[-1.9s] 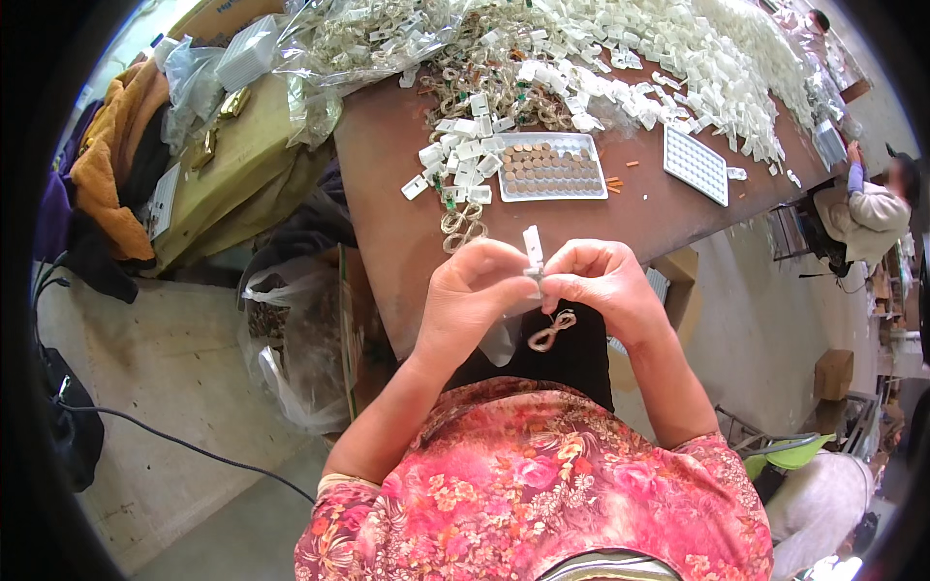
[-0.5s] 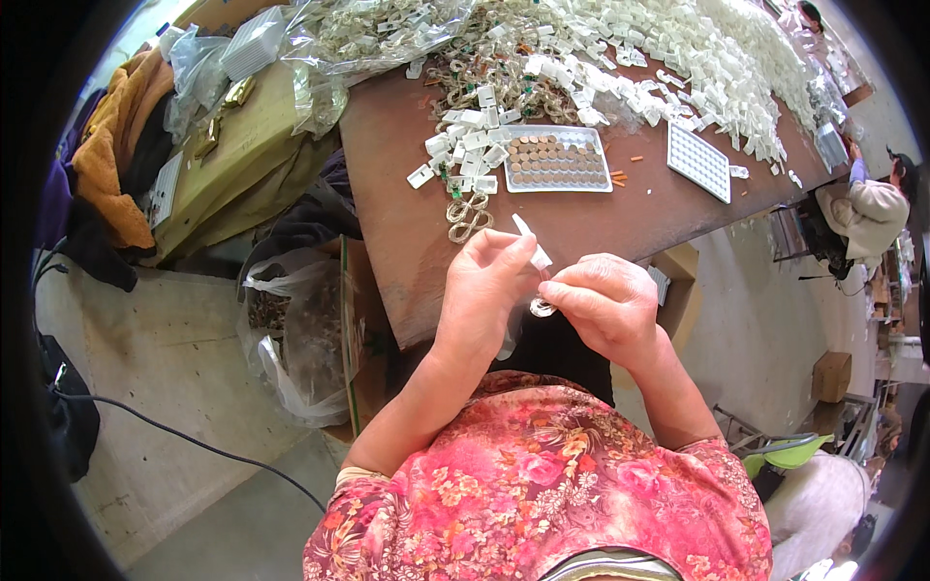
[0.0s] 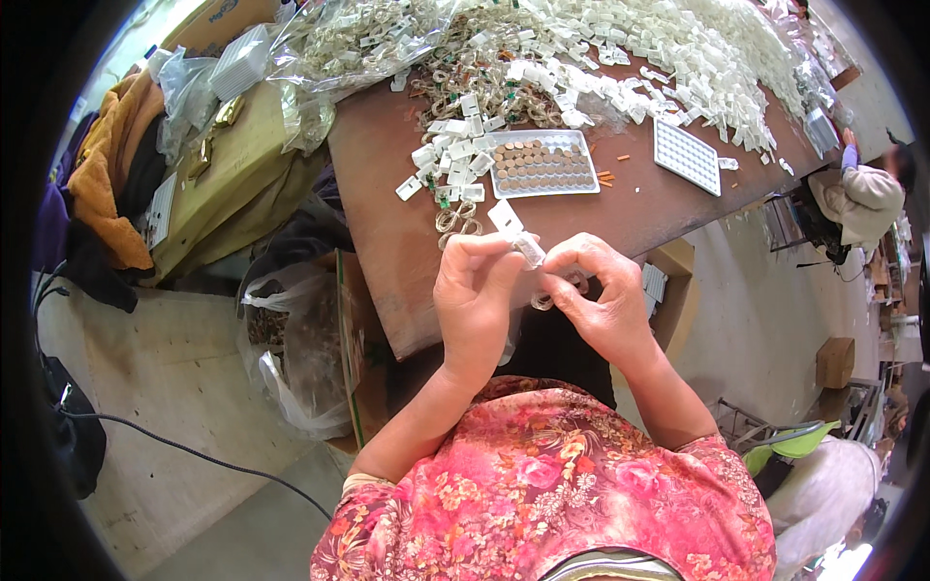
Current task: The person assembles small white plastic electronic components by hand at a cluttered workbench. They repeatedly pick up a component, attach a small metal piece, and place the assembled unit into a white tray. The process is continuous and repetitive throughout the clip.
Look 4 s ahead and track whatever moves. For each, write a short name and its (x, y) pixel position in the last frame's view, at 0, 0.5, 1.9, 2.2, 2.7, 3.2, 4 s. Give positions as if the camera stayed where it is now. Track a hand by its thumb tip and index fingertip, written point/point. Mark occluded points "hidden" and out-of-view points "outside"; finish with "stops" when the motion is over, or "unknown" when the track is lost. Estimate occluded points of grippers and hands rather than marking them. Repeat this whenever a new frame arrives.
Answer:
white hinged plastic battery case: (517, 237) (514, 240) (349, 217) (497, 206) (556, 194) (561, 192) (570, 190)
coiled LED wire with circuit board: (543, 299) (541, 299) (409, 280) (520, 279) (569, 254) stops
left hand: (516, 255)/(506, 246) (510, 260)/(492, 252) (342, 237)/(345, 226) (476, 211)/(484, 206) (538, 202)/(546, 193) (550, 205)/(555, 196) (551, 200)/(560, 192)
right hand: (546, 283)/(550, 270) (542, 274)/(548, 268) (586, 152)/(581, 146) (592, 146)/(591, 140) (578, 148)/(571, 145) (585, 203)/(582, 192) (582, 214)/(572, 202)

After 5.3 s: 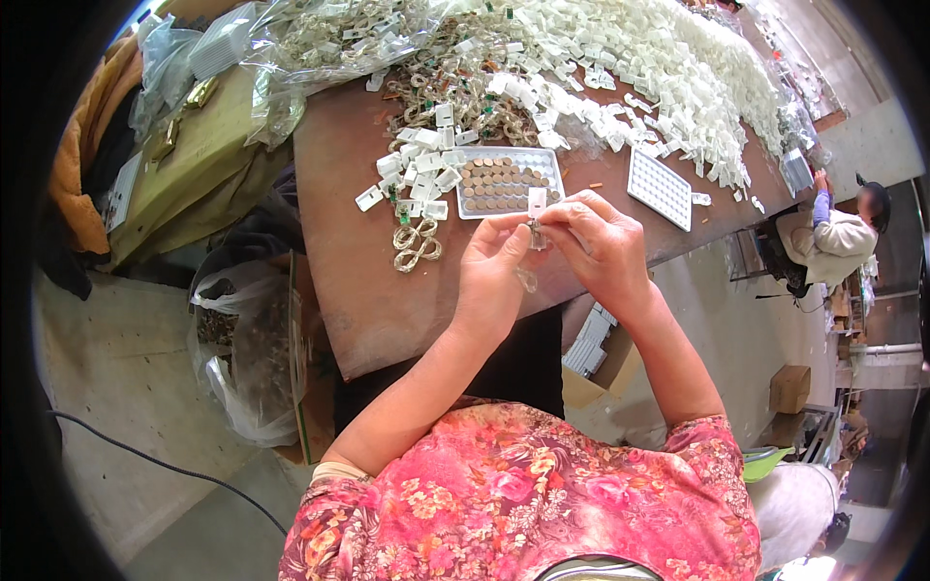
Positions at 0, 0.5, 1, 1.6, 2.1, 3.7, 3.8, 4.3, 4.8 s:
white hinged plastic battery case: (536, 218) (530, 217) (546, 242) (542, 259) (553, 258) (530, 232) (530, 232) (536, 240) (528, 234)
coiled LED wire with circuit board: (526, 279) (522, 278) (529, 304) (526, 297) (540, 304) (526, 272) (525, 270) (526, 274) (518, 265)
left hand: (521, 225)/(526, 216) (513, 224)/(519, 216) (524, 241)/(538, 229) (517, 246)/(541, 232) (550, 256)/(546, 245) (511, 239)/(514, 221) (512, 241)/(515, 222) (516, 239)/(520, 221) (508, 229)/(521, 212)
right hand: (548, 225)/(548, 213) (543, 242)/(536, 227) (542, 227)/(539, 215) (540, 265)/(542, 240) (548, 266)/(552, 240) (571, 190)/(571, 190) (572, 190)/(571, 191) (587, 201)/(585, 199) (566, 222)/(562, 209)

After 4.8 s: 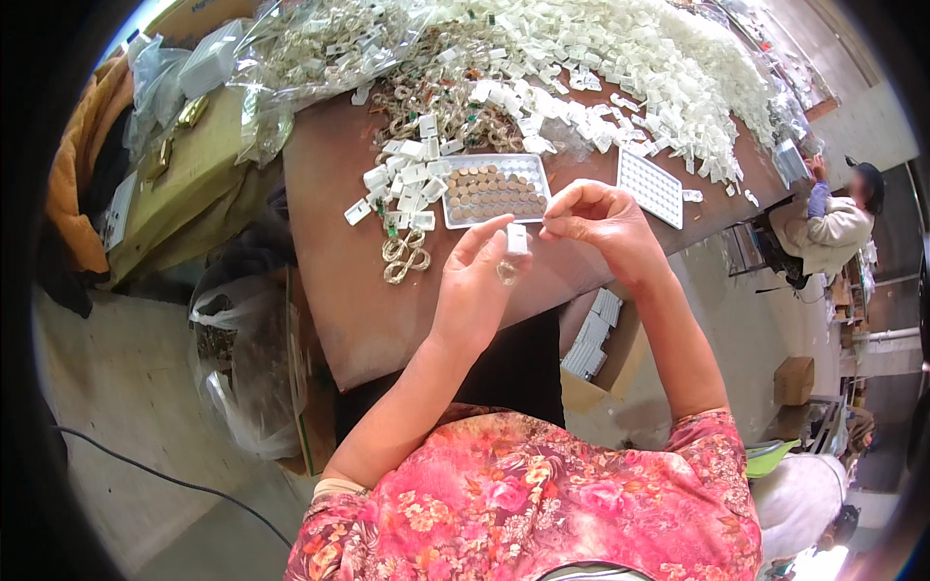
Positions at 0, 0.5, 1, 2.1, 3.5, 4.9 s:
white hinged plastic battery case: hidden hidden hidden hidden (383, 143) (427, 145)
left hand: (495, 236)/(508, 219) (503, 237)/(516, 218) (514, 242)/(525, 225) (505, 241)/(522, 229) (377, 147)/(367, 134) (420, 148)/(425, 128)
right hand: (552, 226)/(548, 213) (548, 237)/(526, 217) (544, 239)/(536, 223) (540, 245)/(539, 241) (552, 299)/(552, 292) (477, 217)/(480, 199)

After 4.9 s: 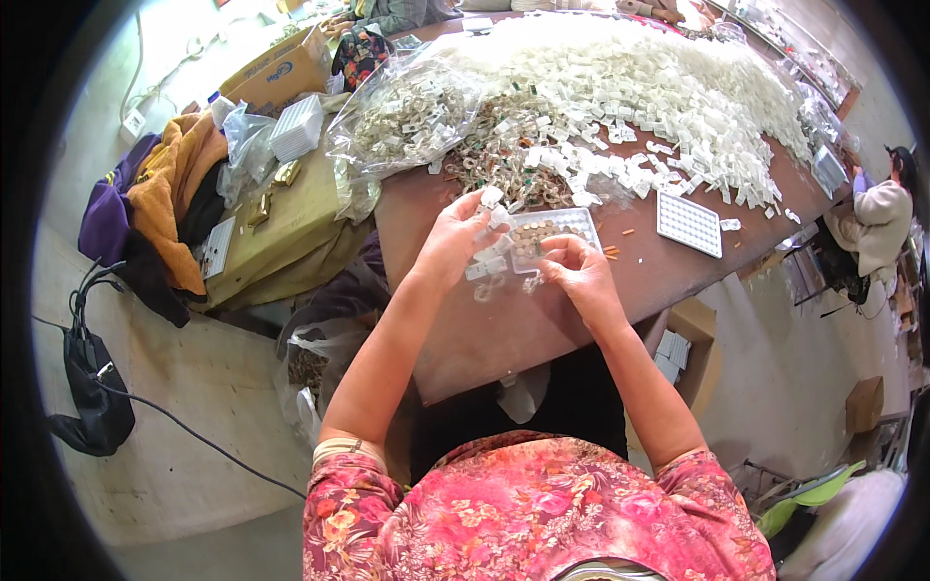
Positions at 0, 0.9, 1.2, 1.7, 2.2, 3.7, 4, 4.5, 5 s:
white hinged plastic battery case: (494, 206) (467, 263) (492, 269) (498, 280) (521, 299) (530, 306) (529, 299) (534, 304) (555, 343)
coiled LED wire with circuit board: (532, 282) (529, 302) (531, 322) (552, 336) (561, 359) (586, 352) (583, 356) (581, 368) (540, 405)
left hand: (488, 209)/(491, 192) (489, 262)/(490, 248) (512, 276)/(517, 272) (520, 282)/(522, 272) (543, 303)/(546, 292) (534, 323)/(533, 297) (532, 322)/(521, 308) (534, 329)/(523, 315) (549, 356)/(542, 339)
right hand: (538, 263)/(540, 249) (535, 275)/(530, 266) (531, 292)/(525, 285) (544, 296)/(541, 295) (560, 305)/(556, 296) (559, 309)/(552, 313) (552, 313)/(549, 317) (554, 320)/(554, 323) (556, 353)/(559, 340)

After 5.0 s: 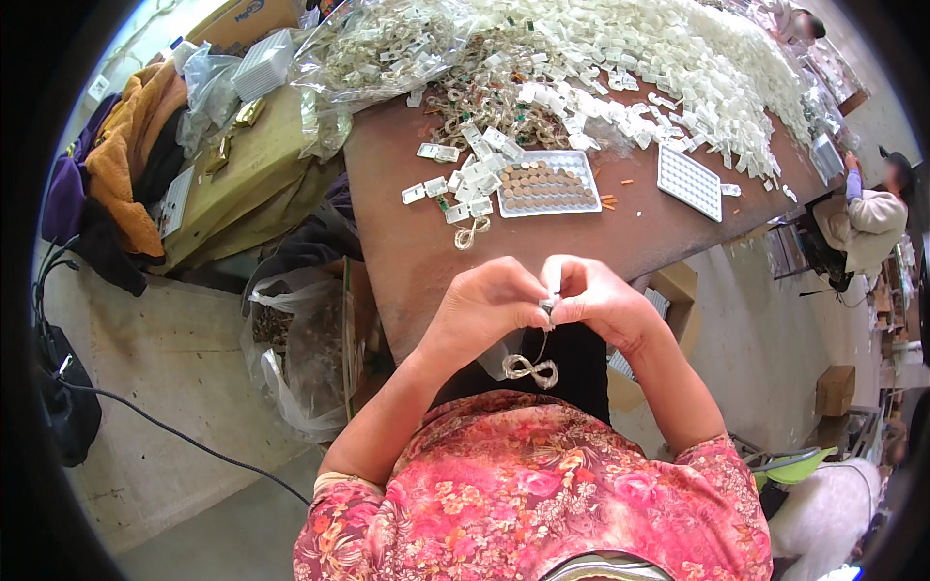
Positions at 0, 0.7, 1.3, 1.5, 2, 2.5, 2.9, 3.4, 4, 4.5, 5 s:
white hinged plastic battery case: (549, 301) (517, 253) (518, 250) (509, 236) (536, 217) (539, 215) (544, 216) (548, 213) (543, 210) (543, 216) (557, 220)
coiled LED wire with circuit board: (530, 370) (544, 323) (544, 315) (531, 293) (548, 282) (562, 273) (565, 273) (562, 275) (560, 278) (565, 273) (568, 279)
left hand: (541, 314)/(533, 295) (522, 279)/(507, 269) (507, 260)/(511, 259) (499, 244)/(506, 243) (521, 224)/(525, 219) (523, 224)/(528, 219) (530, 227)/(534, 219) (538, 226)/(543, 219) (528, 224)/(534, 215) (528, 228)/(533, 218) (544, 232)/(549, 225)
right hand: (550, 312)/(553, 296) (535, 295)/(535, 289) (530, 293)/(527, 289) (552, 275)/(551, 258) (593, 193)/(592, 186) (586, 177)/(586, 170) (582, 190)/(582, 180) (568, 239)/(560, 225) (568, 236)/(558, 219) (599, 201)/(597, 194) (568, 227)/(570, 216)

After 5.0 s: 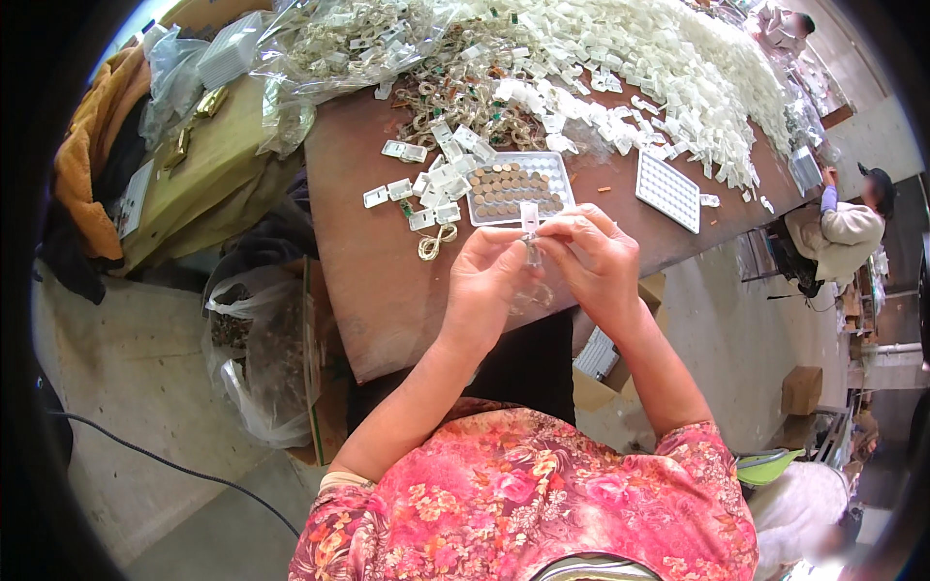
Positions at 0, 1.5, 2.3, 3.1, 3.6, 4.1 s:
white hinged plastic battery case: (530, 231) (533, 256) (550, 253) (538, 241) stops
left hand: (515, 244)/(521, 236) (519, 251)/(540, 234) (534, 252)/(549, 241) (520, 243)/(523, 225) (519, 241)/(528, 224) (519, 237)/(533, 221)
right hand: (542, 239)/(545, 229) (542, 267)/(537, 241) (553, 265)/(559, 240) (584, 172)/(575, 164) (592, 173)/(588, 170) (555, 232)/(557, 228)

